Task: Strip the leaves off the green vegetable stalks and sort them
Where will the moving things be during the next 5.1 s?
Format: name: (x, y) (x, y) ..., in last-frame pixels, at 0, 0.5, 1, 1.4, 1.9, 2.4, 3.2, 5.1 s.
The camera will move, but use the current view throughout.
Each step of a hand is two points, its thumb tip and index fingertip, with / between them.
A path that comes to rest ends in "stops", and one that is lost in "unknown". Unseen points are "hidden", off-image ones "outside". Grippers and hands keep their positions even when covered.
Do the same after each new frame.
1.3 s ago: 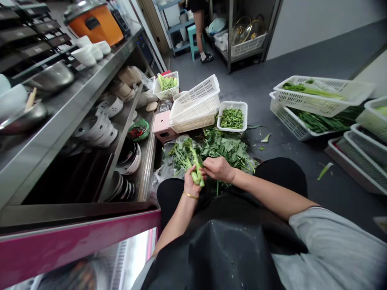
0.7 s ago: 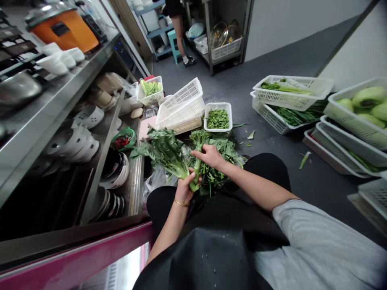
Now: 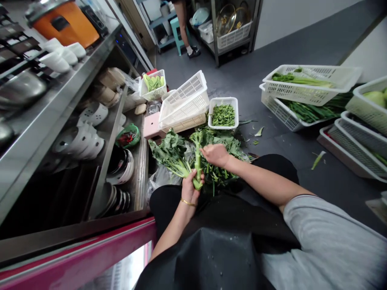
green vegetable stalk: (198, 160) (196, 159) (218, 146) outside hidden hidden hidden hidden
green vegetable stalk: (176, 163) (179, 159) (193, 146) (212, 156) (188, 151) (162, 156) (182, 156) (188, 163)
left hand: (197, 170)/(196, 171) (195, 166)/(196, 167) (209, 164)/(208, 162) (218, 175)/(211, 178) (191, 165)/(194, 169) (171, 164)/(171, 168) (189, 163)/(189, 162) (188, 166)/(191, 164)
right hand: (200, 154)/(206, 155) (191, 144)/(195, 146) (213, 156)/(216, 160) outside (191, 160)/(198, 165) (197, 171)/(207, 174) (192, 165)/(201, 170) (190, 149)/(194, 152)

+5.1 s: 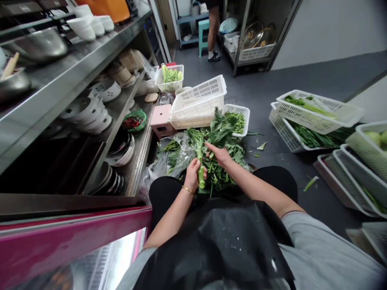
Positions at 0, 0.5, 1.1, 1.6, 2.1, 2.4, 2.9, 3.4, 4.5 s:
green vegetable stalk: (200, 158) (200, 168) (202, 165) (191, 164) (201, 166) (194, 164) (196, 172) (196, 174) (194, 170)
left hand: (201, 160)/(201, 160) (203, 159)/(199, 162) (208, 165)/(201, 165) (198, 161)/(192, 161) (207, 166)/(199, 163) (200, 164)/(199, 162) (197, 158)/(199, 162) (195, 156)/(200, 164) (190, 155)/(198, 166)
right hand: (206, 145)/(207, 149) (205, 157)/(208, 160) (204, 151)/(206, 155) (207, 165)/(207, 165) (197, 152)/(204, 156) (207, 158)/(208, 162) (206, 152)/(207, 157) (203, 169)/(206, 168) (193, 157)/(198, 160)

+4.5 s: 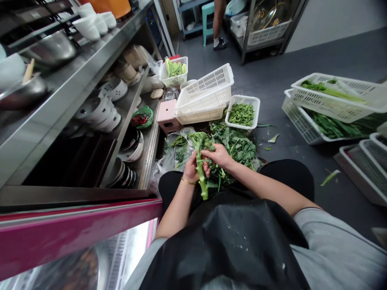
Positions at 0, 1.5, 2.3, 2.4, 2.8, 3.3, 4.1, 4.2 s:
green vegetable stalk: (200, 165) (203, 168) (196, 165) (198, 161) (203, 142) (206, 125) (218, 140) (220, 138)
small green floret sprig: hidden hidden (221, 135) (219, 132) (238, 107) hidden hidden hidden
left hand: (196, 150)/(204, 161) (199, 151)/(205, 156) (195, 146)/(203, 147) (198, 144)/(206, 146) (203, 129)/(201, 131) (208, 123)/(205, 124) (215, 131)/(213, 135) (218, 129)/(221, 135)
right hand: (199, 151)/(204, 155) (203, 147)/(209, 151) (217, 137)/(219, 145) (214, 136)/(214, 141) (233, 107)/(238, 108) (207, 122)/(209, 128) (215, 124)/(217, 125) (227, 114)/(228, 118)

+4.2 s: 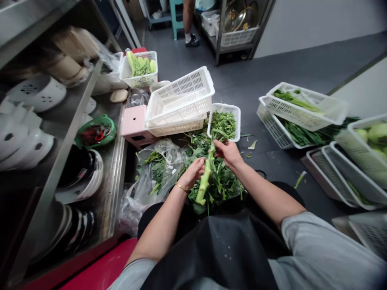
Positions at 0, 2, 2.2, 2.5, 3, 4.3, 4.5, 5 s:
green vegetable stalk: hidden hidden hidden hidden (144, 177) (198, 206) (180, 210) (208, 202)
green vegetable stalk: hidden (155, 183) (158, 181) (154, 184) (134, 176) (163, 192) (118, 202) (156, 166)
left hand: (204, 160)/(208, 163) (153, 184)/(151, 186) (163, 189)/(159, 191) (159, 194)/(155, 194) (150, 182)/(151, 186) (202, 224)/(197, 207) (182, 224)/(181, 209) (207, 211)/(204, 197)
right hand: (215, 141)/(214, 142) (202, 169)/(197, 170) (155, 166)/(154, 168) (169, 178)/(170, 177) (166, 173)/(167, 176) (201, 183)/(202, 183) (201, 207)/(207, 203) (210, 223)/(210, 210)

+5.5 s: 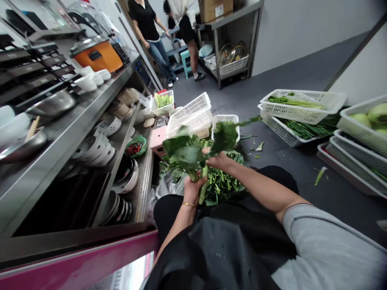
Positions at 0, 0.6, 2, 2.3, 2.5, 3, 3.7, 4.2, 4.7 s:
green vegetable stalk: (204, 173) (195, 175) hidden hidden hidden hidden hidden hidden hidden
green vegetable stalk: (184, 157) (172, 162) (203, 158) (212, 156) (208, 160) (200, 165) (191, 175) (190, 176) (194, 173)
left hand: (207, 178)/(202, 173) (192, 176)/(195, 175) (208, 170)/(210, 169) (209, 163)/(214, 168) (204, 164)/(208, 168) (199, 167)/(200, 171) (190, 162)/(195, 169) (194, 173)/(194, 175) (192, 167)/(196, 173)
right hand: (201, 157)/(204, 159) (196, 150)/(198, 155) unknown

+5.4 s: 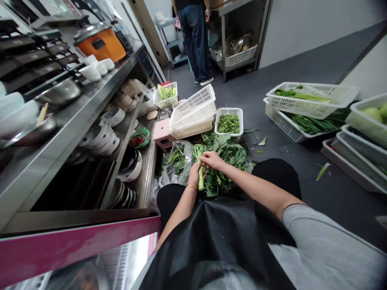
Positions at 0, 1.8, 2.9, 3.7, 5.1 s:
green vegetable stalk: (200, 165) (197, 161) (200, 166) (206, 171) (199, 173)
left hand: (199, 160)/(202, 165) (195, 158)/(201, 165) (201, 159)/(203, 166) (207, 162)/(212, 169) (193, 159)/(202, 163)
right hand: (199, 159)/(204, 163) (202, 173)/(206, 171) (207, 177)/(210, 177) (203, 156)/(209, 158) (227, 157)/(226, 159)

